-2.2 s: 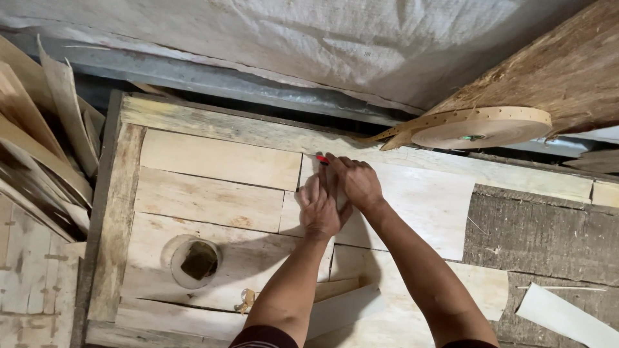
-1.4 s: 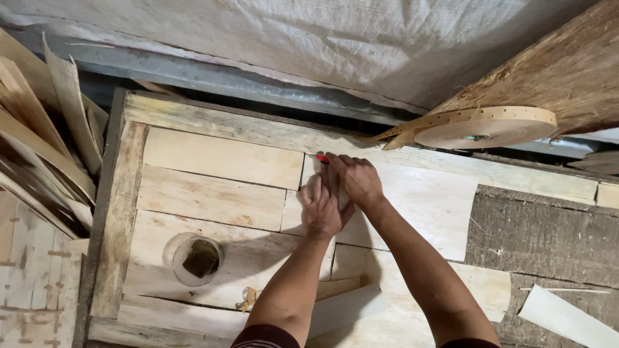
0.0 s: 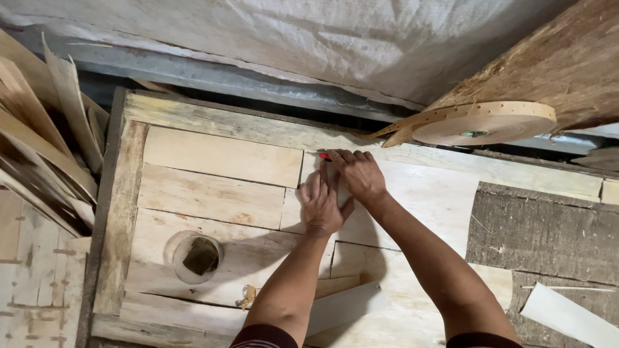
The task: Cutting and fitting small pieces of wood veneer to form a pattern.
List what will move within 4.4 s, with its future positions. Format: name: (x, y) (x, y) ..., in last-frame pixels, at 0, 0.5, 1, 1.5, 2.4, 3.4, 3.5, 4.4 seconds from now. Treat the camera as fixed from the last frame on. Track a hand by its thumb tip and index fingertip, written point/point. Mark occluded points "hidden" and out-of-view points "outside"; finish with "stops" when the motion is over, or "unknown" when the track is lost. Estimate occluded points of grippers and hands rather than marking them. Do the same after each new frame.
red utility knife: (326, 157) (331, 156) (333, 156) (339, 157) (351, 159) (378, 166) stops
right hand: (341, 172)/(331, 148) (350, 171)/(338, 149) (354, 171)/(339, 148) (361, 173)/(346, 149) (373, 172)/(357, 150) (402, 177)/(384, 157) stops

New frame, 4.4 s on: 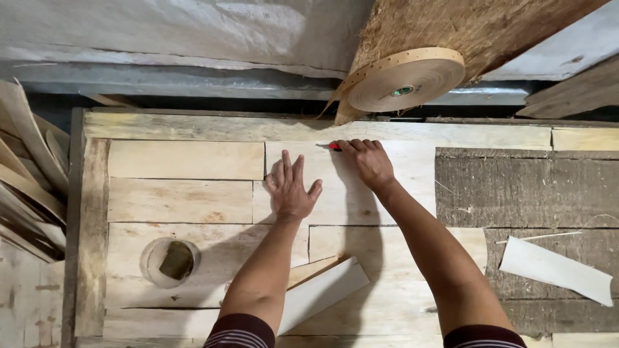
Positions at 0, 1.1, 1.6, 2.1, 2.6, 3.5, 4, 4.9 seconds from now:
red utility knife: (336, 146) (335, 148) (331, 148) (334, 148) (337, 148) (343, 147) (351, 147) (369, 148)
left hand: (320, 181)/(299, 155) (323, 181)/(318, 155) (340, 177)/(314, 157) stops
right hand: (358, 153)/(341, 137) (354, 159)/(341, 139) (346, 170)/(337, 140) (353, 164)/(340, 139) (362, 159)/(343, 139) (368, 157)/(348, 139) (378, 156)/(357, 139) (397, 157)/(374, 141)

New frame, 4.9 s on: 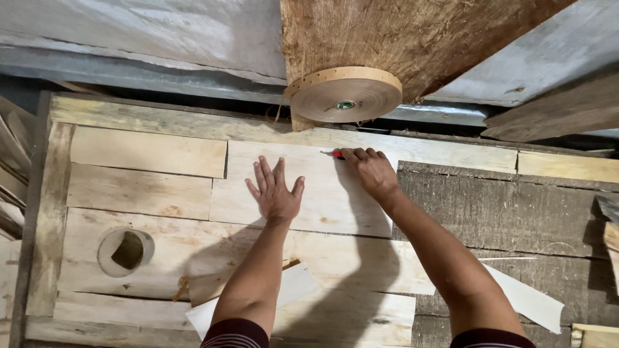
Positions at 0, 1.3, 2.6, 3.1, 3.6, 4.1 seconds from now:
red utility knife: (338, 155) (381, 160) (395, 162) (403, 162) (406, 163) (419, 164)
left hand: (302, 179)/(279, 158) (307, 179)/(284, 159) (360, 191)/(345, 168) stops
right hand: (365, 167)/(344, 148) (407, 184)/(386, 155) (422, 175)/(400, 156) (426, 182)/(409, 157) (440, 175)/(412, 156) (449, 177)/(424, 159)

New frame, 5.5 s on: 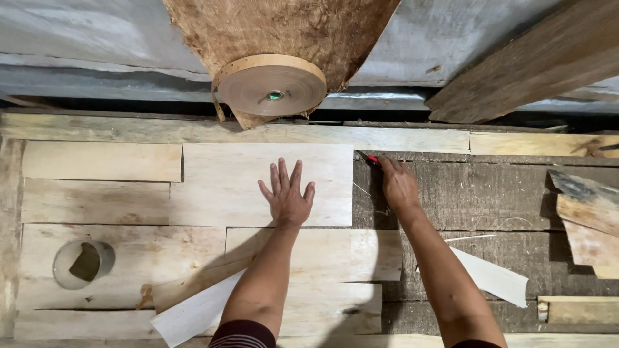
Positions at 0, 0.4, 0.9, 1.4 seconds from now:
red utility knife: (373, 159) (346, 175) (334, 180) (267, 166)
left hand: (312, 184)/(298, 161) (310, 183)/(300, 161) (266, 183)/(248, 160) (256, 185)/(239, 161)
right hand: (388, 170)/(382, 155) (352, 187)/(348, 177) (338, 186)/(341, 182) (280, 173)/(272, 159)

